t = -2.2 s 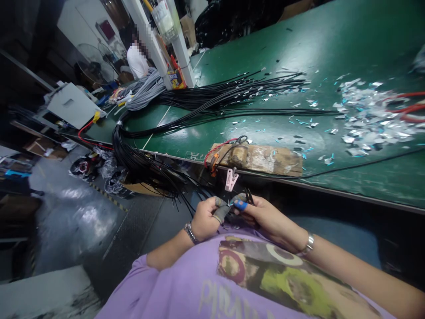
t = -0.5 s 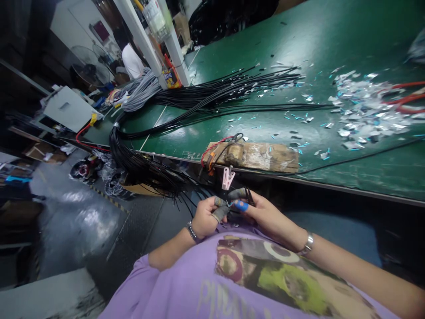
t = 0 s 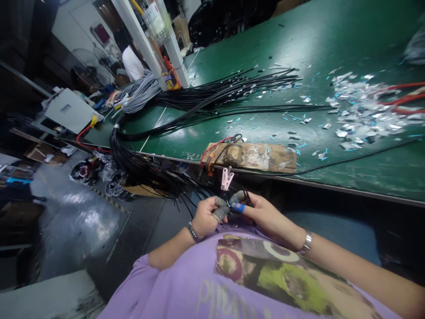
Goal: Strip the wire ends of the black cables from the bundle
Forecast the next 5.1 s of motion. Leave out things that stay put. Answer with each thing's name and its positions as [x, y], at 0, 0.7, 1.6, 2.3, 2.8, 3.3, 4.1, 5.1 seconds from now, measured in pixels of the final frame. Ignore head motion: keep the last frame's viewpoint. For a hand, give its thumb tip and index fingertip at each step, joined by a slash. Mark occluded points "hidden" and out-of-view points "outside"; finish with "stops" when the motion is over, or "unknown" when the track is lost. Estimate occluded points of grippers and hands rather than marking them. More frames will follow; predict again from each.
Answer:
black cables with stripped wire ends: [228, 206] [230, 214] [223, 202] [224, 206] [226, 212] [227, 214] [229, 216] [219, 205]
left hand: [234, 207]/[225, 211] [242, 221]/[229, 222] [224, 199]/[217, 206] [223, 203]/[221, 210] [226, 212]/[221, 215] [226, 213]/[223, 217] [230, 216]/[224, 221] [222, 205]/[217, 207]
right hand: [230, 205]/[234, 206] [231, 224]/[238, 216] [237, 206]/[231, 199] [239, 204]/[232, 202] [234, 218]/[229, 219] [238, 219]/[231, 221] [233, 223]/[234, 226] [239, 211]/[242, 212]

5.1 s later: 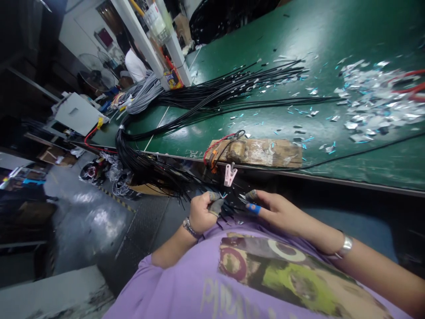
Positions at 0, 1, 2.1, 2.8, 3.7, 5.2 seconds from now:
black cables with stripped wire ends: [222, 201] [229, 200] [231, 213] [230, 210] stops
left hand: [225, 202]/[221, 204] [224, 204]/[228, 203] [231, 211]/[227, 215] [230, 209]/[225, 212] [232, 205]/[224, 210] [232, 212]/[227, 217]
right hand: [242, 207]/[246, 208] [239, 201]/[245, 194] [226, 204]/[233, 203] [230, 202]/[232, 198] [239, 201]/[232, 203] [255, 210]/[241, 213]

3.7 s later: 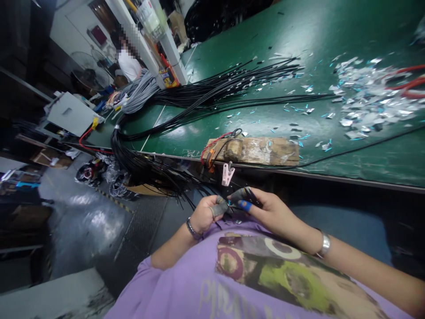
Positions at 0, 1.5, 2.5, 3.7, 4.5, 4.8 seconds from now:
right hand: [238, 200]/[231, 202] [254, 209]/[240, 213] [259, 209]/[242, 199] [246, 185]/[256, 193] [245, 184]/[253, 190] [242, 198]/[242, 196]

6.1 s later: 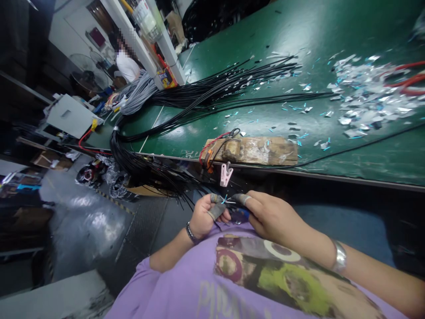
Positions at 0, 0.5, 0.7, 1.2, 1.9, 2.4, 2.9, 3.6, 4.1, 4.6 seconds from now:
left hand: [226, 203]/[222, 207] [230, 205]/[223, 209] [230, 205]/[224, 208] [225, 202]/[222, 206] [236, 213]/[231, 216] [225, 206]/[228, 204] [220, 214]/[225, 210] [228, 212]/[225, 211] [232, 206]/[223, 209] [235, 209]/[226, 210]
right hand: [249, 207]/[240, 207] [247, 210]/[240, 210] [244, 211]/[237, 208] [239, 212]/[235, 202] [236, 210]/[236, 210] [236, 205]/[240, 203] [244, 207]/[239, 206] [244, 207]/[243, 210] [242, 201]/[242, 200] [231, 202]/[232, 201]

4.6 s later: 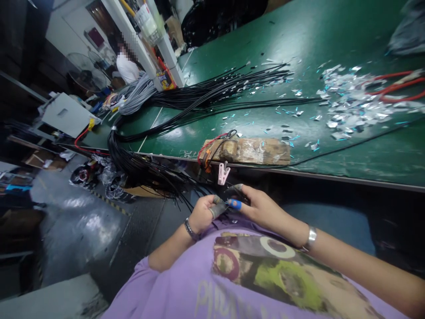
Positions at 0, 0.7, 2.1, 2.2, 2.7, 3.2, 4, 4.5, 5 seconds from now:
left hand: [232, 206]/[223, 208] [225, 203]/[221, 206] [230, 208]/[225, 209] [230, 206]/[225, 211] [223, 206]/[225, 204] [220, 211]/[223, 211] [230, 204]/[224, 209] [231, 209]/[223, 213] [234, 205]/[226, 209]
right hand: [228, 200]/[229, 199] [241, 207]/[237, 206] [228, 206]/[230, 210] [230, 205]/[230, 211] [231, 207]/[236, 210] [241, 212]/[238, 211] [233, 198]/[239, 206] [232, 210]/[239, 213] [237, 203]/[244, 207]

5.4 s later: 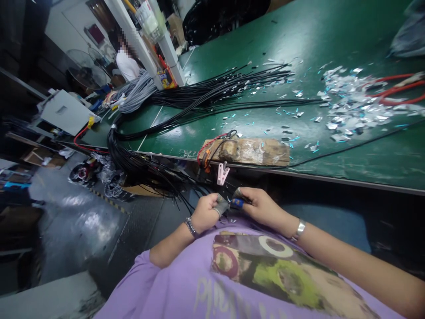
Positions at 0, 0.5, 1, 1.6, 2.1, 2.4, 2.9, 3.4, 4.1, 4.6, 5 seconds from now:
black cables with stripped wire ends: [228, 205] [228, 204] [229, 205] [224, 205] [228, 209] [216, 204] [226, 209] [227, 209] [224, 206] stops
left hand: [233, 204]/[223, 209] [225, 206]/[223, 211] [233, 204]/[221, 208] [229, 200]/[219, 205] [235, 212]/[224, 214] [221, 202]/[213, 207] [233, 213]/[220, 215] [232, 212]/[221, 214] [229, 205]/[219, 210] [230, 206]/[218, 210] [227, 205]/[219, 209]
right hand: [229, 203]/[238, 209] [228, 200]/[237, 205] [246, 212]/[240, 216] [238, 191]/[241, 197] [228, 210]/[236, 211] [247, 187]/[254, 190] [227, 200]/[230, 205] [227, 204]/[231, 209] [233, 196]/[232, 199] [226, 207]/[229, 198] [230, 197]/[230, 191]

